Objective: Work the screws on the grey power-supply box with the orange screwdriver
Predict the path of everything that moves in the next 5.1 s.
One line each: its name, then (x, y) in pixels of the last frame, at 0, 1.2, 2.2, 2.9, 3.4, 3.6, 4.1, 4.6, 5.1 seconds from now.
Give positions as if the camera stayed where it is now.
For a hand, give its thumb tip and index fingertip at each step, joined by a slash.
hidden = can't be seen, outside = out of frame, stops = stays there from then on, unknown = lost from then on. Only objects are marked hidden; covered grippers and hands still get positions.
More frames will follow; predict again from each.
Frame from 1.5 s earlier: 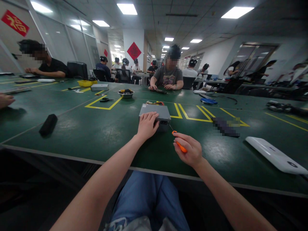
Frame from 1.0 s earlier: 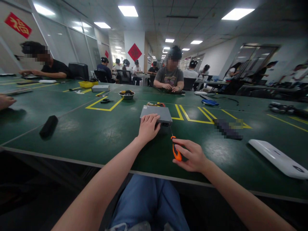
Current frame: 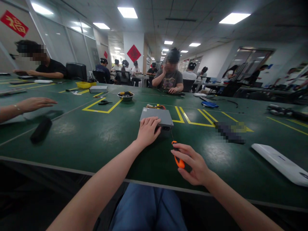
orange and black screwdriver: (177, 151) (177, 151) (184, 151) (176, 149) (180, 150) (181, 149) (173, 157) (172, 149) (169, 148)
left hand: (160, 128)/(161, 122) (160, 128)/(162, 121) (160, 128)/(162, 122) (159, 128)/(161, 122) (159, 129)/(161, 122) (160, 128)/(161, 122) (158, 129)/(161, 121) (157, 129)/(161, 121) (162, 133)/(164, 132)
right hand: (178, 169)/(172, 154) (176, 170)/(171, 158) (182, 164)/(185, 153) (175, 161)/(172, 157) (178, 152)/(178, 151) (178, 151)/(181, 152) (170, 159)/(169, 159) (170, 152)/(170, 152) (166, 149)/(165, 149)

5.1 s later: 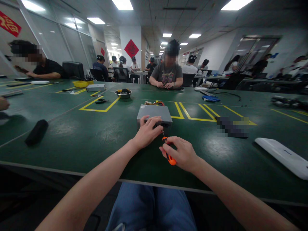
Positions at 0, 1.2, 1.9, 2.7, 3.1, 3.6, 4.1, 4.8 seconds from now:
orange and black screwdriver: (167, 146) (166, 137) (167, 139) (165, 148) stops
left hand: (160, 130)/(162, 129) (156, 125)/(161, 114) (158, 124)/(160, 115) (159, 124)/(161, 117) (160, 130)/(165, 127) (161, 131)/(166, 128) (159, 124)/(162, 118) (158, 123)/(161, 119)
right hand: (164, 148)/(163, 147) (168, 147)/(163, 146) (169, 159)/(165, 146) (163, 170)/(165, 155) (162, 170)/(161, 151) (166, 165)/(161, 150) (165, 167)/(162, 151) (166, 168)/(159, 151)

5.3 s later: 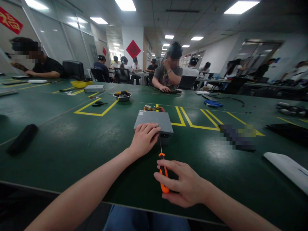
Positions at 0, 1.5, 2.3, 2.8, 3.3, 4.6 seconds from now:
orange and black screwdriver: (163, 168) (184, 169) (182, 163) (182, 166) (181, 165) (178, 168)
right hand: (164, 196)/(157, 177) (186, 190)/(180, 180) (186, 184)/(180, 176) (188, 194)/(178, 178) (188, 192)/(180, 180) (185, 197)/(173, 177)

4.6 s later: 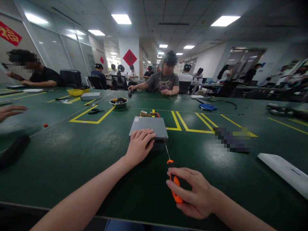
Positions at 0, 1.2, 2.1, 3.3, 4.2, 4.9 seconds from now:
orange and black screwdriver: (173, 175) (175, 176) (171, 177) (170, 171) (166, 172) (158, 174)
right hand: (180, 205)/(168, 184) (177, 207)/(171, 184) (175, 206)/(169, 185) (169, 195)/(169, 191) (163, 186)/(162, 181) (161, 206)/(153, 182)

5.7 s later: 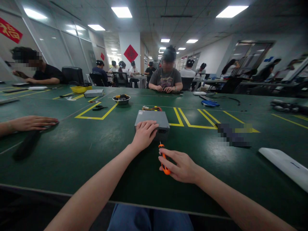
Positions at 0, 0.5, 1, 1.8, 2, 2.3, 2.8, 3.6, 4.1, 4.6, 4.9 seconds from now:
orange and black screwdriver: (163, 156) (159, 153) (158, 152) (158, 153) (159, 152) (158, 152) (158, 152) (158, 153) (160, 153) (157, 154) (157, 154)
right hand: (163, 168)/(159, 161) (159, 157)/(155, 154) (154, 163)/(154, 153) (157, 172)/(154, 154) (156, 169)/(155, 157) (158, 170)/(153, 156) (158, 170)/(152, 157) (156, 172)/(156, 158) (156, 172)/(159, 158) (155, 172)/(155, 159) (155, 172)/(154, 160)

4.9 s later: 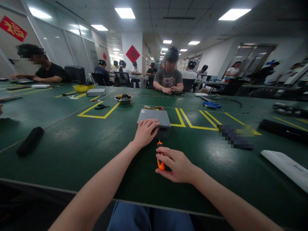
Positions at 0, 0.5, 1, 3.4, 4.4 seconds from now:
orange and black screwdriver: (160, 153) (163, 152) (167, 151) (189, 129) (181, 139)
grey power-supply box: (154, 120) (154, 120) (154, 120) (161, 124) (156, 123)
right hand: (158, 171)/(157, 158) (159, 173)/(160, 155) (162, 158)/(164, 152) (177, 133)/(184, 126) (172, 140)/(174, 131)

